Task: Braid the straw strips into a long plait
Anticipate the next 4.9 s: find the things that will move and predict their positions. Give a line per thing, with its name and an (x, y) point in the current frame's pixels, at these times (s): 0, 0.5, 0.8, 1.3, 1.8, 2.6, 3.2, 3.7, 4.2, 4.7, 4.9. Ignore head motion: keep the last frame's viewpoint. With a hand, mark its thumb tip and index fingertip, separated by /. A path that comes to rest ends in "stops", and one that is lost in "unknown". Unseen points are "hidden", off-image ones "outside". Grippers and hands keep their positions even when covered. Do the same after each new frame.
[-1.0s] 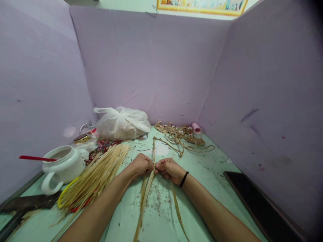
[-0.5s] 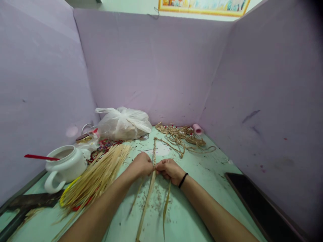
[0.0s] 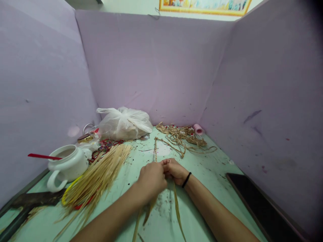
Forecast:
straw plait with loose strip ends: (155, 159) (157, 164) (157, 164) (157, 164) (156, 165) (157, 163) (158, 166) stops
left hand: (160, 171)/(159, 174) (157, 170)/(158, 172) (156, 172)/(155, 172) (157, 170)/(154, 170) (157, 170)/(154, 171) (164, 188)/(165, 182) (160, 172)/(161, 176) (158, 176)/(158, 178) stops
right hand: (160, 171)/(158, 170) (159, 170)/(159, 169) (163, 170)/(162, 172) (158, 176)/(159, 179) (158, 171)/(159, 173) (161, 173)/(162, 174) (159, 172)/(161, 173) (162, 175)/(161, 176) (164, 178)/(162, 183) (161, 170)/(160, 173) (160, 176)/(162, 178)

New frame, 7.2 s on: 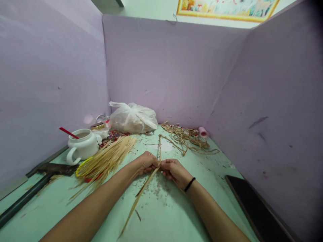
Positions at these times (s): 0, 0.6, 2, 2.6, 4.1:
left hand: (159, 166)/(156, 167) (162, 175)/(161, 172) (160, 169)/(158, 171) (161, 169)/(157, 171) (158, 172)/(156, 170)
right hand: (161, 165)/(161, 167) (162, 169)/(163, 170) (163, 174)/(161, 176) (161, 168)/(161, 171) (163, 172)/(161, 173)

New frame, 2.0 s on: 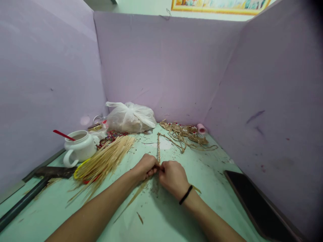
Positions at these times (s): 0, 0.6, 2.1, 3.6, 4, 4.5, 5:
left hand: (159, 168)/(157, 170) (159, 167)/(155, 169) (157, 170)/(155, 169) (156, 174)/(155, 177) (163, 175)/(160, 177) (158, 171)/(158, 172) (159, 172)/(157, 173)

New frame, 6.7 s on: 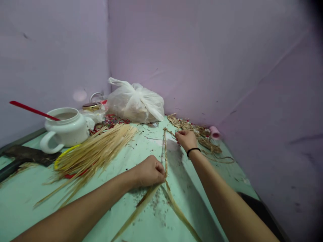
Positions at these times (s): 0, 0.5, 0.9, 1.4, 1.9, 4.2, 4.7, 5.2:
straw plait with loose strip ends: (166, 165) (166, 166) (165, 162) (167, 158) (168, 160) (182, 161) (159, 135) (159, 115)
left hand: (161, 182)/(161, 183) (157, 181)/(159, 183) (158, 182)/(163, 186) (162, 174)/(167, 175) (162, 177)/(170, 179) unknown
right hand: (176, 134)/(175, 135) (163, 126)/(167, 130) (165, 129)/(167, 132) (166, 126)/(167, 130) (165, 127)/(166, 129) (213, 113)/(212, 119) (173, 113)/(168, 116) (171, 122)/(171, 125)

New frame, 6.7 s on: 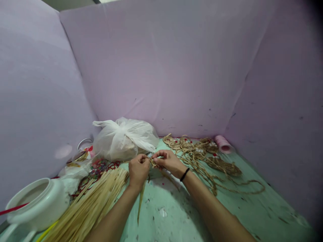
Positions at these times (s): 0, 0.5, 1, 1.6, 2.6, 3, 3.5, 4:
straw plait with loose strip ends: (151, 161) (150, 165) (151, 161) (150, 163) (161, 159) stops
left hand: (147, 159)/(150, 160) (147, 161)/(150, 161) (148, 163)/(151, 164) (147, 164)/(150, 164) (157, 162)/(159, 164) (156, 161)/(158, 163) stops
right hand: (153, 160)/(154, 159) (151, 169)/(153, 167) (152, 161)/(152, 155) (153, 166)/(150, 164) (164, 157)/(162, 155) (164, 156)/(161, 155) (165, 156)/(163, 155) (165, 155)/(164, 154)

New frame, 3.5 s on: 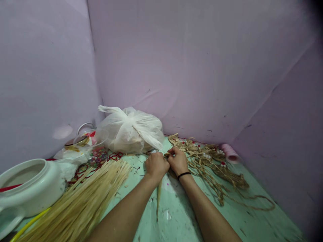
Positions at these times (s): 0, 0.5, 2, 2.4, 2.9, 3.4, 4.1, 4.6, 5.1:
straw plait with loose strip ends: (167, 157) (167, 156) (168, 162) (167, 160) (168, 162) (169, 162) (167, 161) (167, 161) (173, 164)
left hand: (162, 159)/(162, 160) (162, 159)/(162, 159) (163, 161)/(163, 164) (161, 164)/(162, 167) (162, 165)/(161, 167) (165, 165)/(163, 164) (167, 163)/(164, 163) (164, 163)/(161, 167) (169, 169)/(167, 169)
right hand: (170, 155)/(168, 154) (171, 154)/(169, 153) (177, 169)/(173, 171) (179, 164)/(175, 164) (177, 174)/(174, 175) (189, 166)/(185, 164) (166, 163)/(166, 162) (168, 163)/(168, 163) (170, 165)/(175, 164)

